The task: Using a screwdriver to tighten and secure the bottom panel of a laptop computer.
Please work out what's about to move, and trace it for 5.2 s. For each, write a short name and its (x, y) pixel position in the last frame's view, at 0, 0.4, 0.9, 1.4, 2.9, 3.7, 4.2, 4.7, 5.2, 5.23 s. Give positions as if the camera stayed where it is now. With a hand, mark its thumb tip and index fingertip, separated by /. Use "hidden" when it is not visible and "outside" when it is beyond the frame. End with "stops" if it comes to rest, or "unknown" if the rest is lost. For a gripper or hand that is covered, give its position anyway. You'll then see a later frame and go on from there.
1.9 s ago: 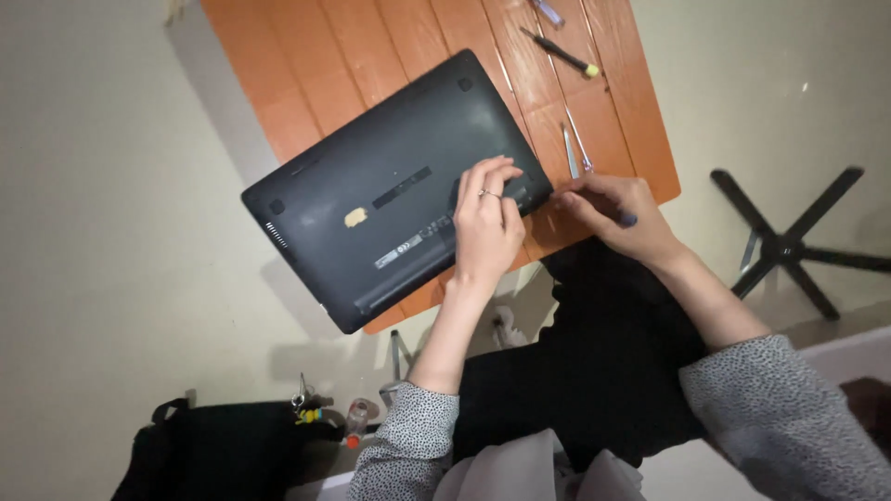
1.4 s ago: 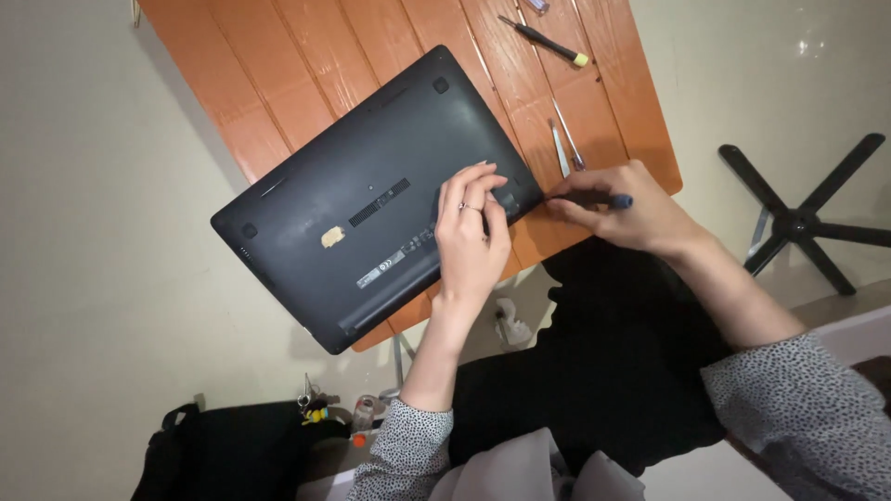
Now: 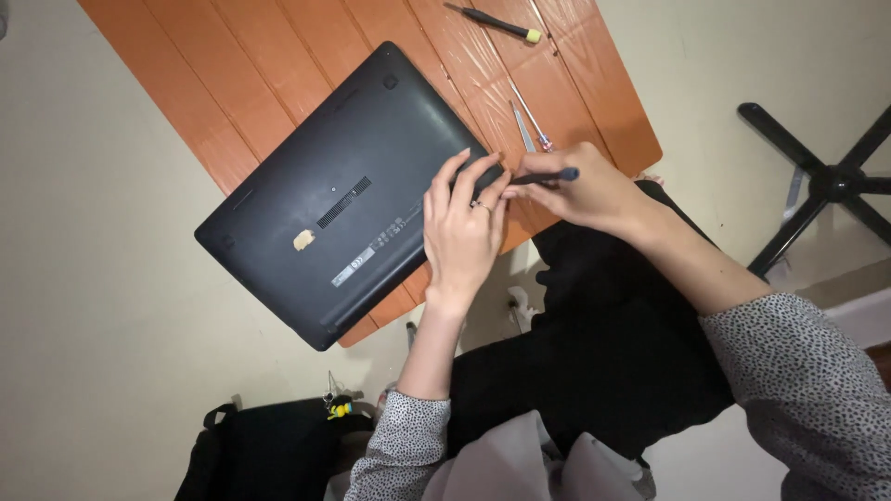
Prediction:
black screwdriver with blue cap: (542, 177) (537, 180) (528, 181) (525, 183) (530, 185) (530, 186) (524, 185) (526, 188) (546, 186) (546, 186)
left hand: (508, 190)/(511, 174) (505, 187)/(505, 178) (507, 188)/(513, 178) (511, 187)/(509, 183) (470, 206)/(470, 149) (447, 206)/(462, 157) (442, 199)/(460, 159) (434, 201)/(442, 154) (421, 199)/(406, 169) (419, 199)/(404, 170)
right hand: (518, 194)/(521, 194) (545, 166)/(539, 163) (531, 166)/(546, 168) (536, 166)/(515, 148) (531, 188)/(541, 177) (524, 193)/(529, 182) (528, 185)/(534, 182) (542, 191)/(540, 194) (536, 199)/(527, 171) (539, 196)/(531, 173)

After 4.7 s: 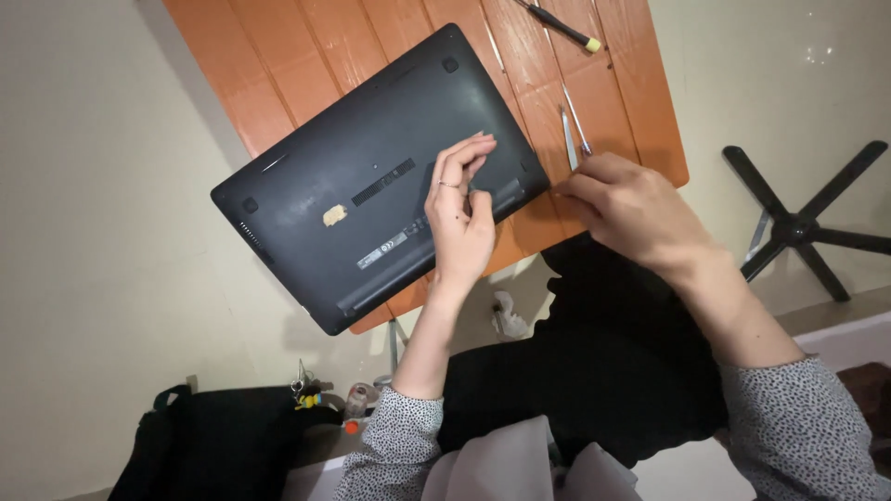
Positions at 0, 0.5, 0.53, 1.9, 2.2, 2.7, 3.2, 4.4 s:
black laptop: (381, 181) (381, 181) (381, 181) (381, 181) (381, 181) (381, 181) (378, 186) (370, 198)
black screwdriver with blue cap: (564, 191) (584, 192) (583, 192) hidden hidden (572, 190) hidden (559, 143)
left hand: (471, 191)/(492, 143) (458, 187)/(453, 153) (457, 186)/(451, 154) (458, 179)/(450, 153) (463, 182)/(458, 155) (452, 182)/(442, 153) (271, 170)/(260, 151) (280, 262)/(269, 286)
right hand: (579, 197)/(577, 199) (571, 204)/(568, 174) (574, 201)/(571, 177) (576, 184)/(577, 192) (571, 184)/(583, 184) (560, 200)/(559, 195) (543, 198)/(536, 196) (559, 135)/(558, 150)

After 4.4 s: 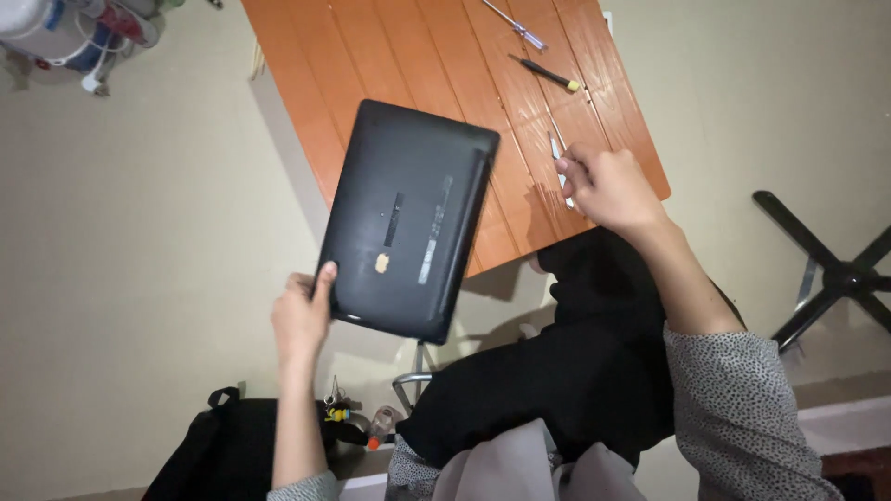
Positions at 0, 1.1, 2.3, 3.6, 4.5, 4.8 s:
black laptop: (408, 221) (414, 217) (426, 202) stops
black screwdriver with blue cap: (567, 175) (644, 135) (625, 102) (562, 207) (549, 213) (552, 209)
left hand: (330, 266)/(319, 289) (386, 150)/(373, 112) (442, 229)/(396, 193) stops
right hand: (566, 168)/(566, 181) (644, 140)/(633, 133) (593, 115)/(605, 107) (558, 225)/(557, 208) stops

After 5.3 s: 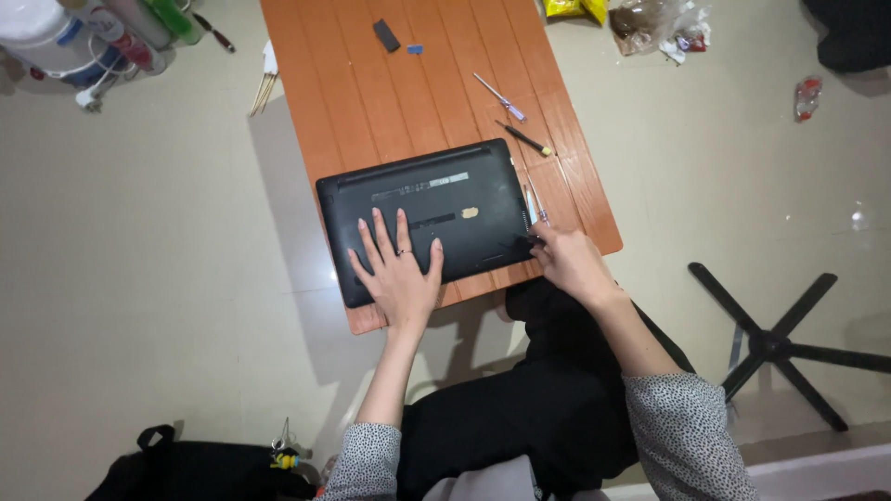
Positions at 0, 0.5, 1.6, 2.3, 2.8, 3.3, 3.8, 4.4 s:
black screwdriver with blue cap: (533, 239) (526, 243) (523, 241) (519, 250) (519, 249) (553, 243) (533, 265) (542, 258)

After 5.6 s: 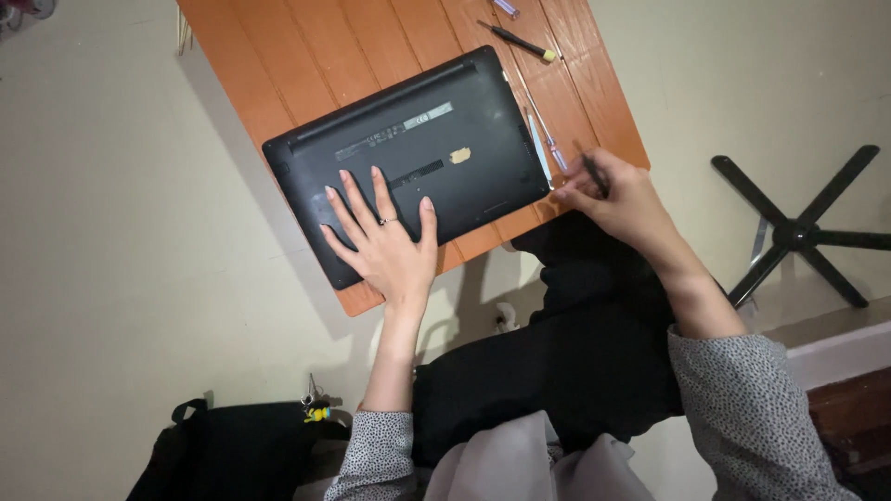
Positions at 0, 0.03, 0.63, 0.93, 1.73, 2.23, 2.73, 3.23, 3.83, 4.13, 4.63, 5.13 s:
black screwdriver with blue cap: (593, 171) (588, 170) (577, 169) (576, 170) (603, 191) (590, 179) (585, 184) (584, 196) (582, 196) (579, 183) (587, 193) (581, 180)
left hand: (426, 201)/(377, 170) (426, 201)/(377, 170) (424, 201)/(375, 171) (423, 201)/(376, 171) (424, 201)/(376, 172) (425, 200)/(377, 173) (427, 201)/(379, 174) (426, 200)/(380, 172) (530, 200)/(523, 177) (538, 193)/(533, 176) (547, 192)/(549, 182) (547, 187)/(546, 183)
right hand: (562, 199)/(568, 177) (561, 203)/(566, 180) (550, 196)/(555, 181) (547, 194)/(552, 184) (582, 204)/(579, 182) (567, 190)/(568, 176) (562, 189)/(564, 177) (567, 203)/(558, 192) (568, 204)/(560, 192) (569, 191)/(564, 179) (574, 196)/(560, 194) (574, 190)/(577, 180)

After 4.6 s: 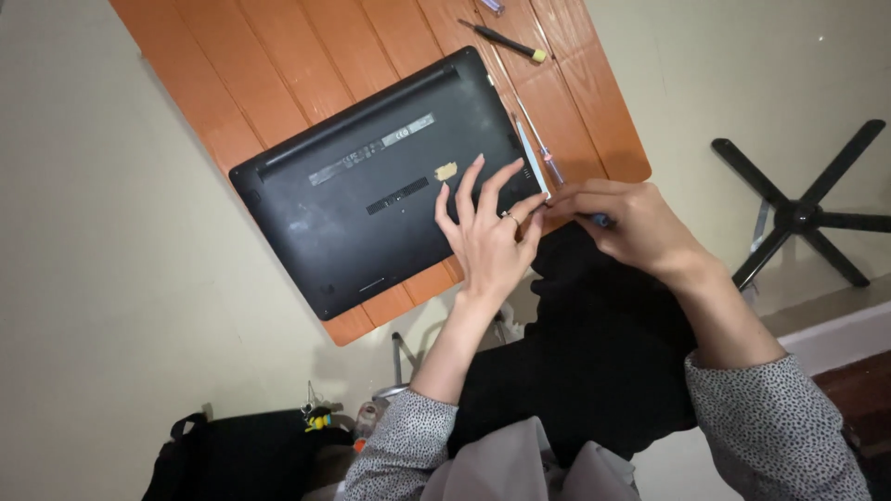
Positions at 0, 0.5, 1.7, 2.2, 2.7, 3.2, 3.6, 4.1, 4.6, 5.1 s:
black screwdriver with blue cap: (585, 214) (579, 198) (579, 217) (576, 217) (567, 214) (562, 213) (559, 211) (566, 212) (585, 210) (604, 194)
right hand: (571, 217)/(556, 216) (571, 210)/(574, 198) (560, 220)/(570, 205) (568, 226)/(571, 208) (570, 217)/(572, 213) (568, 218)/(566, 206) (570, 221)/(573, 213) (569, 222)/(583, 219) (582, 221)/(587, 212) (598, 203)/(602, 194)

